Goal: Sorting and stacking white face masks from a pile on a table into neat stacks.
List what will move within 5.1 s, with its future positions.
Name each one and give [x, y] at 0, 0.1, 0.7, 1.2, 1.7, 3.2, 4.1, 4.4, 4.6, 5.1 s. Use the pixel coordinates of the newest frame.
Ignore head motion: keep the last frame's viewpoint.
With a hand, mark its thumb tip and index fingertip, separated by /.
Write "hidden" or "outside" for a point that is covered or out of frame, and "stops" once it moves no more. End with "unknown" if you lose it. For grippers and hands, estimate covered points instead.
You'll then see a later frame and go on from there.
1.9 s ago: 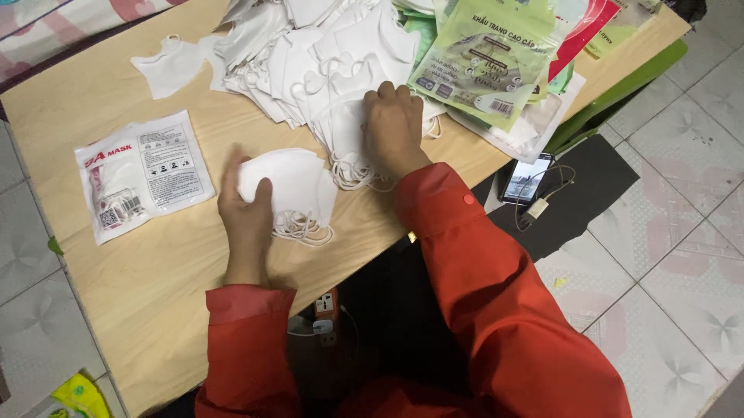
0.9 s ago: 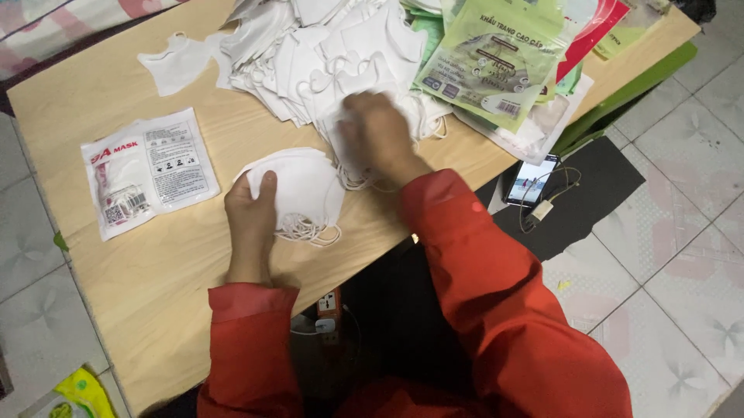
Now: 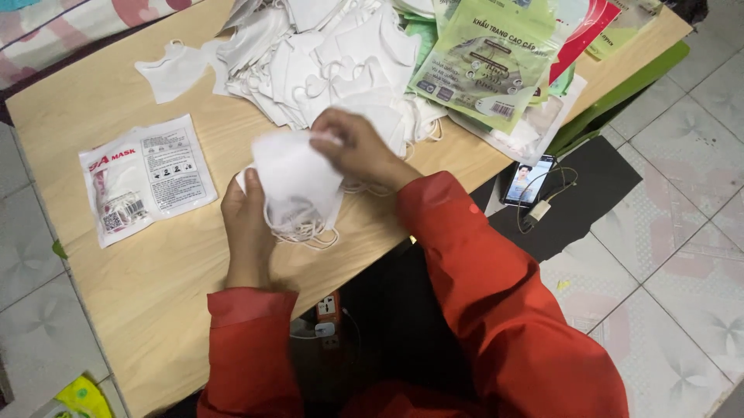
stack of white face masks: [300, 211] [297, 200] [295, 198] [298, 198] [300, 198] [296, 207] [302, 193] stops
white face mask: [296, 172] [292, 189] [295, 189] [298, 190] hidden hidden hidden hidden hidden hidden
white face mask: hidden hidden [353, 132] [347, 136] [318, 115] [298, 170] [302, 184] [301, 185] [300, 185] hidden
white face mask: hidden hidden hidden hidden hidden hidden [348, 125] [346, 126] [338, 122] [293, 174]
left hand: [254, 171]/[267, 164] [226, 168]/[271, 161] [272, 190]/[239, 147] [272, 191]/[280, 175] [269, 188]/[276, 173] [226, 162]/[270, 172] [280, 191]/[284, 175] [281, 191]/[286, 176] [280, 191]/[285, 176] [276, 177]/[275, 171]
right hand: [311, 149]/[312, 137] [302, 163]/[303, 154] [377, 135]/[376, 116] [373, 115]/[368, 113] [340, 94]/[351, 84] [312, 146]/[318, 114] [366, 134]/[374, 100] [372, 124]/[370, 103] [361, 106]/[359, 95] [304, 159]/[308, 145]

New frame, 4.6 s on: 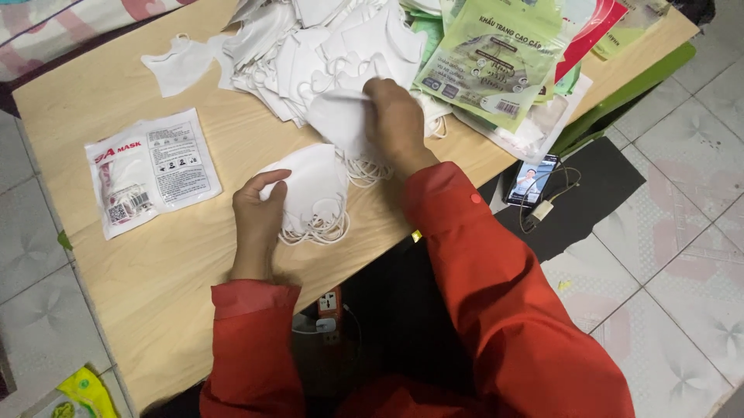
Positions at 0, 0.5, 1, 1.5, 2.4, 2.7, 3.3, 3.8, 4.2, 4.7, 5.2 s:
white face mask: [344, 120] [299, 171] [305, 174] hidden hidden hidden hidden hidden hidden hidden hidden
white face mask: hidden hidden [354, 125] [312, 111] [303, 173] hidden hidden hidden hidden hidden hidden
white face mask: hidden hidden hidden hidden [350, 113] [308, 156] [305, 176] hidden hidden hidden hidden
white face mask: hidden hidden hidden hidden hidden hidden [357, 127] [327, 104] [302, 168] [304, 169] hidden
white face mask: hidden hidden hidden hidden hidden hidden hidden hidden hidden [353, 127] [324, 97]
left hand: [286, 187]/[291, 173] [281, 173]/[281, 167] [282, 176]/[280, 174] [262, 170]/[255, 153] [281, 181]/[280, 162] [262, 159]/[284, 163] [280, 179]/[274, 154] [271, 162]/[289, 167] [278, 173]/[279, 168] [276, 173]/[267, 165] [258, 166]/[248, 148]
right hand: [367, 104]/[365, 93] [310, 156]/[314, 142] [378, 128]/[381, 105] [343, 102]/[352, 92] [376, 82]/[375, 77] [333, 120]/[335, 110] [375, 119]/[381, 104] [351, 90]/[357, 86] [330, 126]/[334, 100] [375, 96]/[379, 92] [367, 66]/[372, 65]

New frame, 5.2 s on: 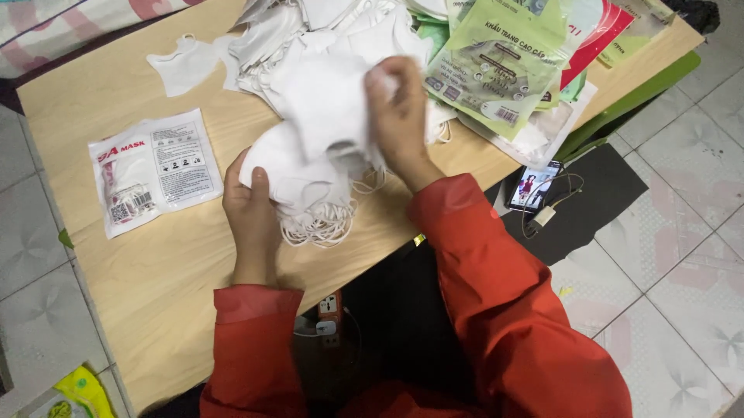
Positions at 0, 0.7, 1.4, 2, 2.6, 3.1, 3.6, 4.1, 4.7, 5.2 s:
stack of white face masks: [299, 186] [302, 186] [302, 192] [304, 189] [309, 200] [312, 199] [360, 134] [366, 128] [371, 124] [371, 124]
stack of white face masks: hidden hidden hidden hidden hidden [245, 160] [253, 161] [297, 177] [300, 183] [288, 186]
white face mask: [328, 102] [300, 171] hidden hidden hidden hidden hidden hidden hidden hidden
white face mask: hidden [359, 134] [327, 110] [301, 175] hidden hidden hidden hidden hidden hidden
white face mask: hidden hidden hidden [361, 138] [299, 169] hidden hidden hidden hidden hidden
left hand: [260, 170]/[250, 151] [275, 180]/[235, 144] [266, 174]/[233, 146] [283, 184]/[227, 141] [281, 164]/[286, 160] [221, 168]/[211, 162] [229, 166]/[218, 159] [278, 183]/[265, 151] [268, 166]/[283, 164] [233, 170]/[265, 157]
right hand: [371, 73]/[376, 71] [382, 126]/[387, 111] [369, 89]/[361, 84] [378, 132]/[384, 114] [316, 143]/[314, 135] [300, 191]/[321, 140] [358, 133]/[378, 80] [383, 117]/[380, 98] [301, 173]/[307, 145] [309, 156]/[302, 146]

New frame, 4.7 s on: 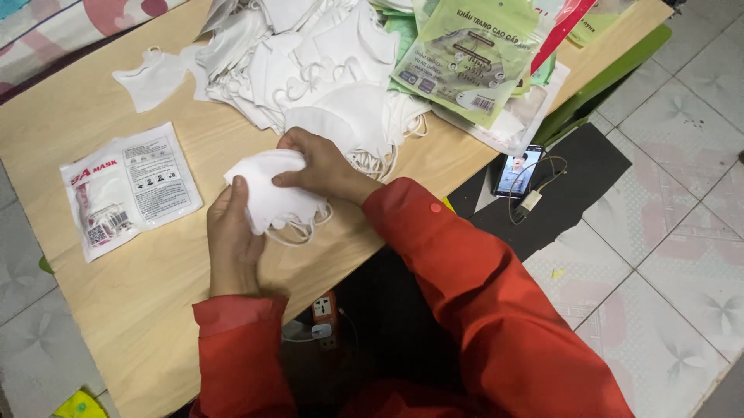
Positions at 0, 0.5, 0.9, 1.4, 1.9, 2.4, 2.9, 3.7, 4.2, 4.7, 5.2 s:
stack of white face masks: [274, 192] [263, 196] [267, 195] [262, 194] [257, 206] [268, 194] [261, 212] [275, 199] [279, 206] stops
white face mask: hidden hidden hidden [320, 130] [268, 167] [268, 188] hidden hidden hidden hidden hidden
white face mask: hidden hidden hidden hidden hidden [317, 140] [270, 173] [274, 192] hidden hidden hidden
white face mask: hidden hidden hidden hidden hidden hidden hidden [336, 126] [275, 191] [280, 195] [280, 195]
white face mask: hidden hidden hidden hidden hidden hidden hidden hidden hidden [337, 124] [316, 123]
left hand: [239, 178]/[256, 174] [204, 185]/[237, 168] [217, 177]/[247, 162] [222, 187]/[239, 182] [228, 191]/[184, 164] [238, 190]/[204, 156] [213, 181]/[229, 175] [252, 191]/[254, 177] [233, 179]/[250, 175] [259, 191]/[257, 175] [253, 193]/[255, 179]
right hand: [275, 181]/[279, 153] [282, 164]/[274, 154] [284, 152]/[282, 148] [297, 178]/[294, 148] [298, 150]/[294, 135] [332, 146]/[343, 106] [287, 151]/[287, 140] [359, 108]/[363, 91] [277, 162]/[285, 153] [355, 124]/[362, 94] [344, 96]/[347, 105]

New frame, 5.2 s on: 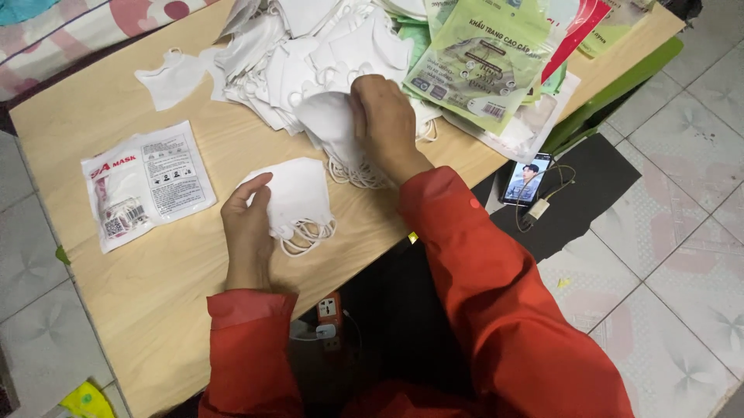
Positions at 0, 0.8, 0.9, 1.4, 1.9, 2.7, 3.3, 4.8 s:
white face mask: [331, 122] [293, 187] [295, 189] hidden hidden hidden hidden hidden
white face mask: hidden [347, 127] [348, 128] [303, 146] [297, 188] [298, 189] hidden hidden
white face mask: hidden hidden hidden hidden [347, 127] [349, 129] [282, 186] hidden
white face mask: hidden hidden hidden hidden hidden hidden [355, 123] [311, 154]
left hand: [266, 189]/[269, 176] [273, 188]/[234, 152] [271, 187]/[259, 162] [231, 170]/[267, 170] [269, 182]/[274, 177] [266, 183]/[269, 182] [257, 180]/[222, 160] [239, 169]/[277, 168]
right hand: [359, 97]/[361, 106] [366, 129]/[370, 103] [369, 126]/[374, 103] [318, 126]/[329, 115] [359, 120]/[373, 80] [372, 106]/[374, 105] [302, 149]/[305, 147] [331, 117]/[327, 111]

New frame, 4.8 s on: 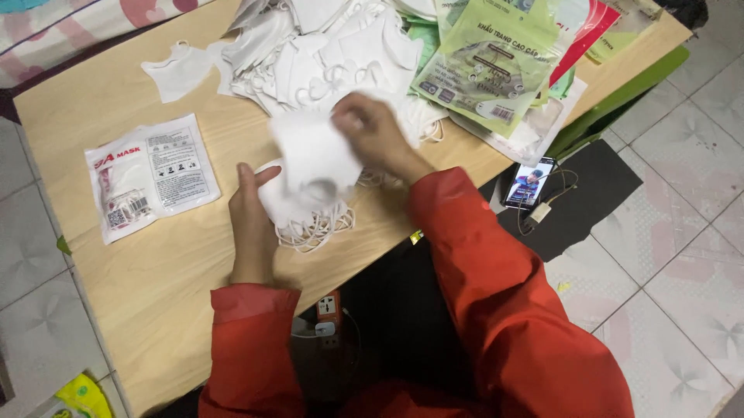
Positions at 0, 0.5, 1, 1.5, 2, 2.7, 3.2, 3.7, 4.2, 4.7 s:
stack of white face masks: [300, 207] [302, 197] [295, 190] stops
white face mask: [315, 154] [300, 188] hidden hidden hidden hidden hidden hidden hidden hidden
white face mask: hidden [349, 123] [321, 112] [283, 179] [285, 175] hidden hidden hidden hidden hidden
white face mask: hidden hidden hidden hidden [349, 126] [287, 178] [291, 180] [291, 179] hidden hidden
white face mask: hidden hidden hidden hidden hidden [344, 123] [349, 124] [349, 127] [288, 172] [292, 177]
left hand: [243, 168]/[281, 168] [275, 180]/[274, 175] [257, 176]/[250, 162] [277, 176]/[248, 165] [272, 181]/[195, 153] [272, 182]/[228, 149] [277, 184]/[279, 170] [277, 184]/[279, 170] [276, 173]/[276, 167] [282, 183]/[268, 165]
right hand: [336, 118]/[332, 112] [363, 128]/[375, 93] [338, 103]/[349, 100] [301, 148]/[302, 136] [367, 115]/[373, 105] [360, 120]/[366, 96] [376, 135]/[381, 96] [371, 115]/[376, 105] [310, 168]/[315, 154] [377, 125]/[383, 105]

